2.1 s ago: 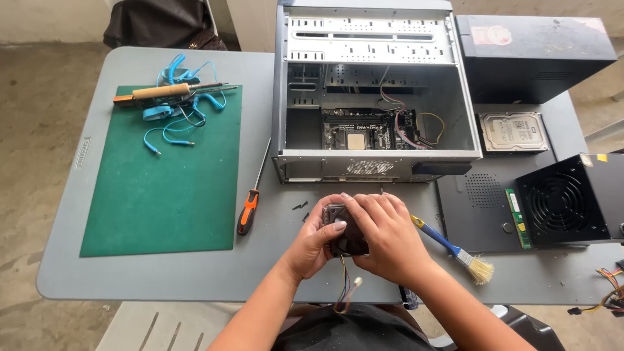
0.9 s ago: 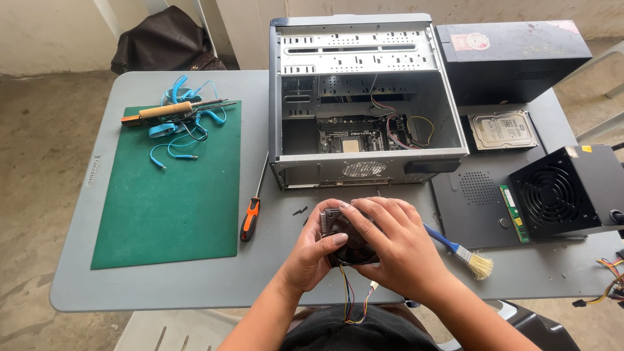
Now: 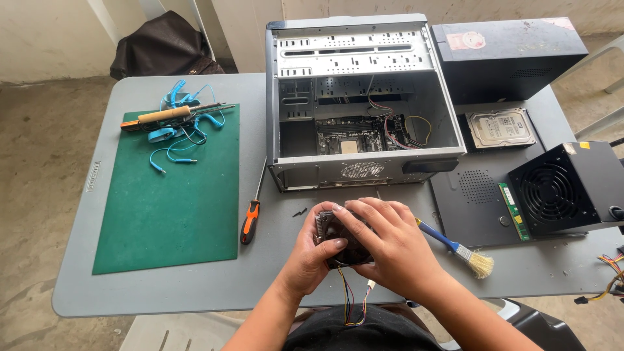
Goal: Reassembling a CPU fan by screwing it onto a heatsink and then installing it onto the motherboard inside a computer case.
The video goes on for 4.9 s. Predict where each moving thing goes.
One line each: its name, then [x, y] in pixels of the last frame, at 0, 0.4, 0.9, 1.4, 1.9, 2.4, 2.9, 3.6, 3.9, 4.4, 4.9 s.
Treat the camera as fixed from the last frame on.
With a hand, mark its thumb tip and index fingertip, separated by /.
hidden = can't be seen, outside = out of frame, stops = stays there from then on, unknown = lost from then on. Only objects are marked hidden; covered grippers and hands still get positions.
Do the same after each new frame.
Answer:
black CPU fan with heatsink: [343, 238] [299, 260] [251, 301] [298, 261] [385, 245] [344, 242] [316, 240] [337, 260] [349, 260] [351, 255] [364, 251]
long screwdriver with clear and black handle: [411, 302] [411, 302] [411, 302] [411, 302] [411, 302] [390, 252] [431, 278] [451, 292] [452, 298] [454, 295] [477, 276]
small black screw: hidden hidden [311, 223] [337, 240] [393, 279] hidden hidden hidden hidden hidden hidden
left hand: [341, 242]/[337, 211] [292, 265]/[284, 238] [243, 309]/[233, 290] [293, 267]/[276, 244] [382, 250]/[362, 225] [342, 244]/[322, 232] [313, 241]/[299, 224] [340, 265]/[323, 237] [348, 260]/[334, 236] [352, 256]/[339, 233] [365, 250]/[349, 231]
right hand: [353, 253]/[337, 211] [335, 253]/[331, 207] [313, 222]/[314, 220] [321, 282]/[321, 288] [401, 289]/[398, 287] [387, 295]/[409, 276] [461, 307]/[451, 267] [508, 301]/[467, 269] [515, 304]/[527, 301] [551, 313]/[518, 320] [538, 301]/[537, 257]

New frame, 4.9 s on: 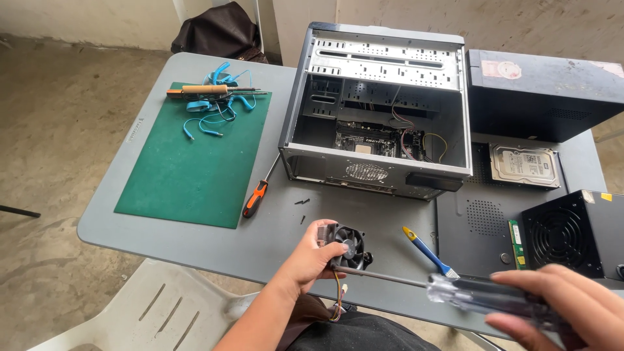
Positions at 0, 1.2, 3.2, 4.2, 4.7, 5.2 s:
black CPU fan with heatsink: [344, 248] [365, 271] [287, 215] [318, 248] [314, 247] [263, 213]
long screwdriver with clear and black handle: [434, 287] [444, 286] hidden [410, 291] [401, 302] hidden
left hand: [345, 246]/[336, 226] [361, 261]/[355, 248] [302, 225]/[275, 205] [320, 240]/[311, 228] [320, 241]/[307, 226] [280, 216]/[253, 206]
right hand: [483, 320]/[494, 279] [499, 312]/[507, 277] unknown

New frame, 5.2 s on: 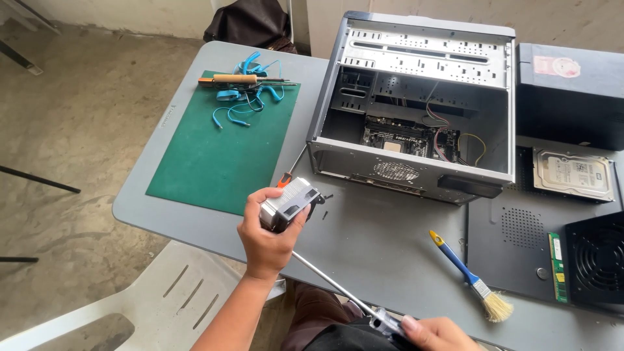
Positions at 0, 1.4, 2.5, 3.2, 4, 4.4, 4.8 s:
black CPU fan with heatsink: [290, 205] [325, 245] [356, 273] [368, 274] [405, 295] stops
long screwdriver with clear and black handle: hidden [401, 292] [412, 304] [457, 321] [440, 313] [451, 317] [457, 320]
left hand: [306, 209]/[281, 197] [324, 235]/[315, 222] [355, 265]/[344, 245] [360, 263]/[356, 249] [386, 263]/[392, 266] [387, 262]/[395, 278] [386, 269]/[392, 273]

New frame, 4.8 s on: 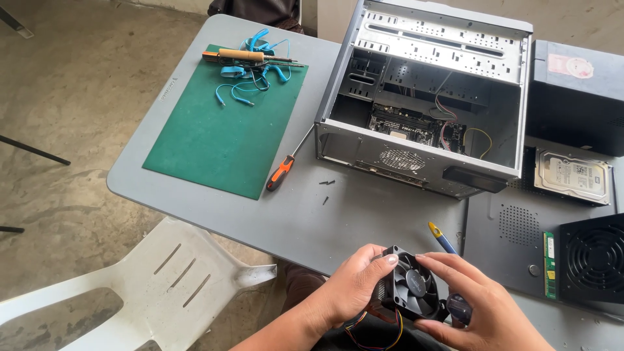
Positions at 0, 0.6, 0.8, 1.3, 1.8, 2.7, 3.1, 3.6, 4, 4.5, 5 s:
black CPU fan with heatsink: [409, 285] [408, 294] [409, 296] [411, 294] [390, 274] [360, 232] [360, 232] [365, 233] stops
long screwdriver with clear and black handle: [458, 310] [457, 329] [457, 334] [456, 332] [479, 315] [424, 270] [423, 272] [422, 276] [422, 277] stops
left hand: [392, 256]/[395, 260] [375, 248]/[397, 256] [375, 249]/[397, 257] [382, 251]/[402, 258] [393, 271]/[391, 241] [356, 228]/[356, 217] [356, 229]/[357, 218] [355, 232]/[354, 221] stops
right hand: [417, 325]/[416, 261] [410, 335]/[425, 268] [410, 332]/[423, 270] [413, 331]/[425, 271] [406, 304]/[396, 248] [378, 261]/[369, 221] [376, 267]/[370, 222] [373, 269]/[369, 222] [372, 267]/[370, 222] stops

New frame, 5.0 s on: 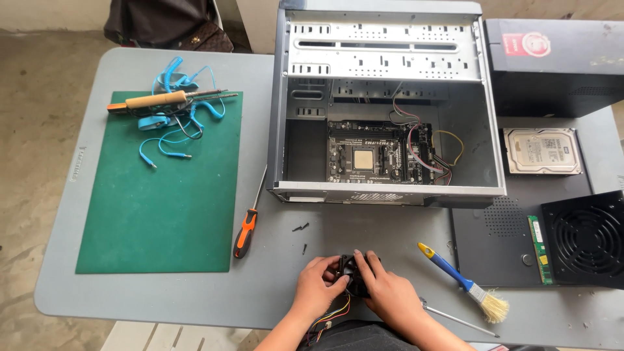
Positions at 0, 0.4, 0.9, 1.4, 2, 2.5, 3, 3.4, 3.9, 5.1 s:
long screwdriver with clear and black handle: [426, 307] [426, 310] [509, 320] [531, 293] [521, 319] [446, 287] [401, 271] [381, 278] [369, 262] [361, 265]
small black screw: [304, 249] [304, 249] [305, 243] [363, 307] [367, 302] [363, 307] [340, 294] hidden hidden hidden
left hand: [346, 278]/[341, 259] [345, 277]/[341, 259] [304, 247]/[300, 245] [356, 309]/[354, 301] [362, 305]/[362, 298] [354, 290]/[344, 245] [357, 288]/[348, 248] [354, 277]/[350, 253] [361, 302]/[352, 252] [360, 300]/[351, 253]
right hand: [375, 297]/[358, 255] [368, 299]/[358, 254] [526, 292]/[526, 261] outside outside [533, 251]/[516, 261] [439, 233]/[434, 243] [386, 261]/[387, 256] [411, 266]/[393, 260] [360, 262]/[394, 255]

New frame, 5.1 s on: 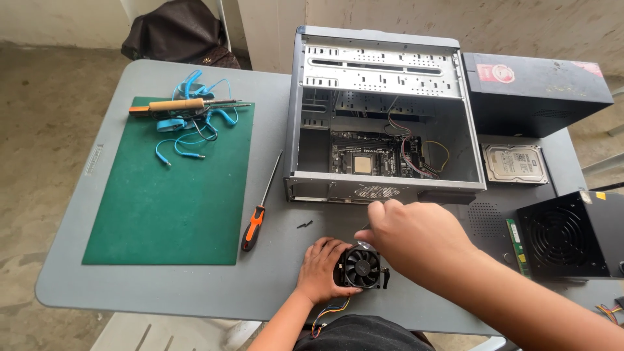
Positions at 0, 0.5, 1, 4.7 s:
black CPU fan with heatsink: [361, 268] [359, 268] [357, 268] [357, 283]
long screwdriver with clear and black handle: [365, 242] [370, 244] [362, 244] [375, 234]
left hand: [358, 292]/[349, 249] [358, 290]/[349, 248] [360, 290]/[348, 249] [384, 249]/[377, 217]
right hand: [363, 239]/[393, 233] [394, 255]/[377, 236] [397, 253]/[384, 248] [454, 122]/[441, 114]

